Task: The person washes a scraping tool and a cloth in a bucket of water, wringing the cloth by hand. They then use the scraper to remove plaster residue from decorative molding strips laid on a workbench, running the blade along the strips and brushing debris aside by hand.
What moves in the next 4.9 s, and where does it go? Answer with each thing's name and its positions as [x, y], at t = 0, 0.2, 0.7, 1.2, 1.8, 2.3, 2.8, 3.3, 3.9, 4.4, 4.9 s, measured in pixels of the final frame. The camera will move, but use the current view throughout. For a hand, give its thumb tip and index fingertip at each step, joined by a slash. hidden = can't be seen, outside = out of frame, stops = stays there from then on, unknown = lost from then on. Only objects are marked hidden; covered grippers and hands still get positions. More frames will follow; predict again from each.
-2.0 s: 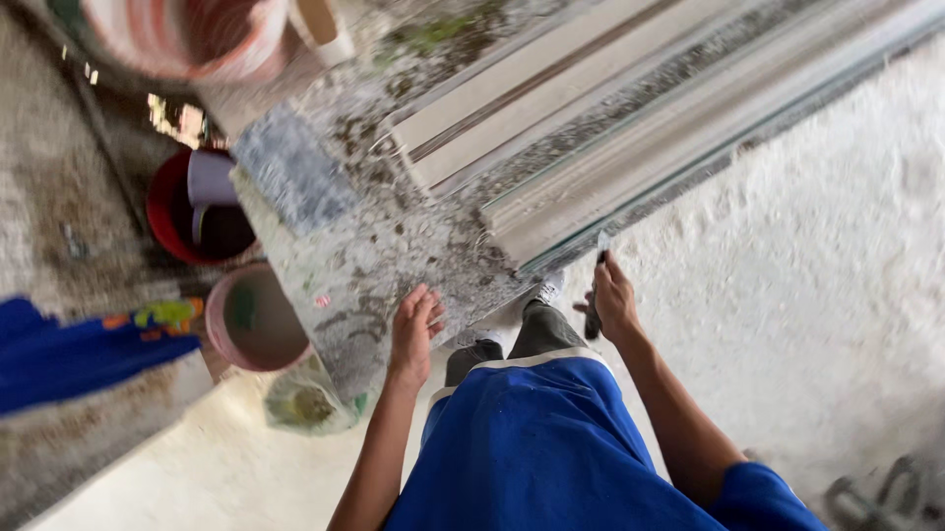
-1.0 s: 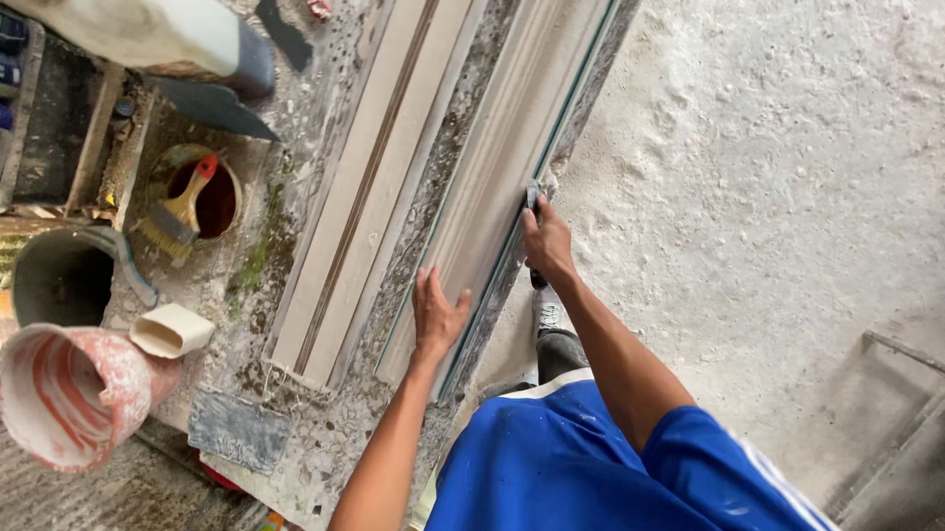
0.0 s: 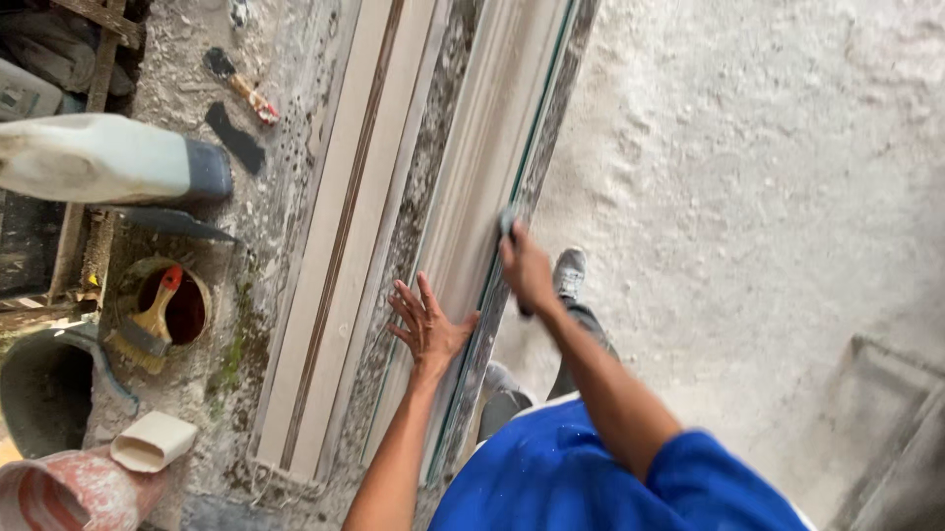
black-handled scraper: [515, 258] [525, 196] [521, 241] [519, 267] [538, 222] [565, 148] [568, 101] [595, 27] [586, 45] outside [587, 17]
left hand: [479, 315]/[416, 273] [490, 276]/[426, 228] [500, 278]/[440, 212] [509, 264]/[446, 200] [516, 259]/[472, 189] [540, 159]/[513, 96] [530, 167]/[500, 108] [518, 151]/[512, 151] [544, 115]/[520, 83] [558, 81]/[516, 23] [554, 91]/[504, 22]
right hand: [501, 235]/[512, 214] [514, 170]/[521, 160] [514, 219]/[526, 202] [508, 235]/[521, 215] [524, 186]/[539, 165] [552, 106]/[563, 95] [557, 69]/[567, 58] outside/[584, 2] [573, 7]/outside outside outside

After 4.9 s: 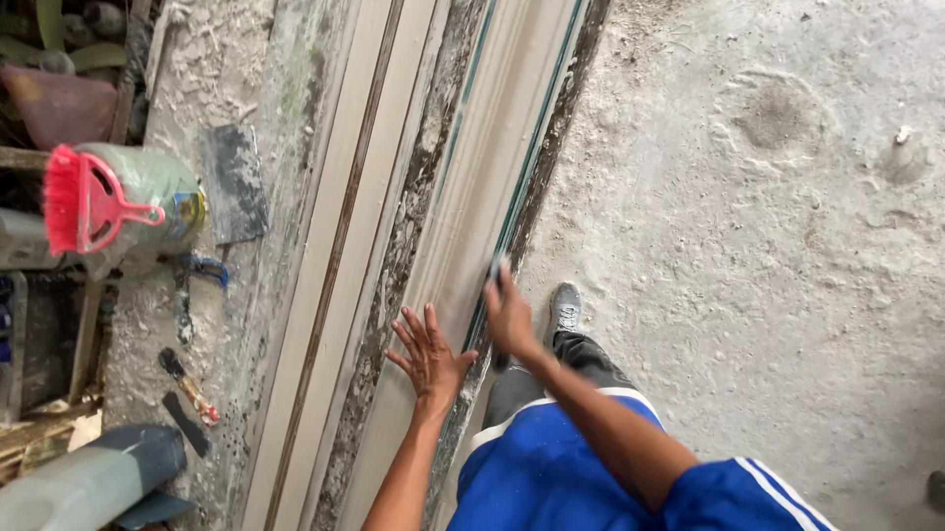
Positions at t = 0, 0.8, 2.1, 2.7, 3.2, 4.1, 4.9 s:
black-handled scraper: [498, 310] [517, 287] [574, 97] [587, 41] [544, 165] [601, 19] outside
left hand: [474, 354]/[423, 306] [492, 329]/[443, 278] [513, 233]/[464, 170] [515, 234]/[461, 169] [518, 232]/[458, 169] [524, 228]/[466, 165] [567, 118]/[513, 45]
right hand: [489, 281]/[504, 258] [501, 261]/[518, 239] [559, 80]/[562, 72] [575, 16]/[578, 21] [538, 131]/[553, 116] outside outside

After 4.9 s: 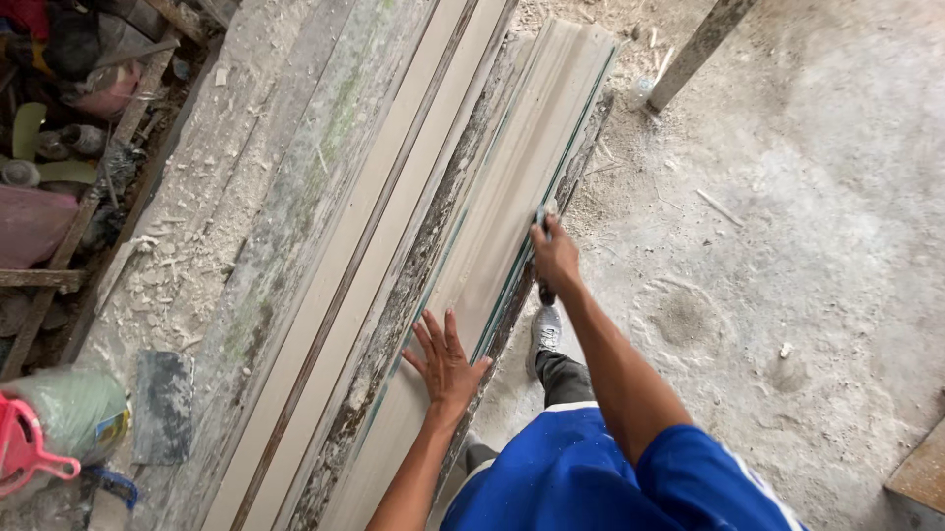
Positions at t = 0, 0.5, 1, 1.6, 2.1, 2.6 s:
black-handled scraper: [545, 254] [494, 355] [553, 250] [505, 352] [554, 238] [548, 247]
left hand: [488, 363]/[445, 311] [483, 353]/[442, 302] [492, 348]/[443, 298] [496, 342]/[444, 297] [498, 343]/[447, 290] [492, 346]/[445, 288]
right hand: [531, 223]/[544, 215] [484, 339]/[501, 317] [535, 228]/[540, 229] [502, 306]/[497, 307] [552, 193]/[543, 221] [547, 200]/[540, 221]

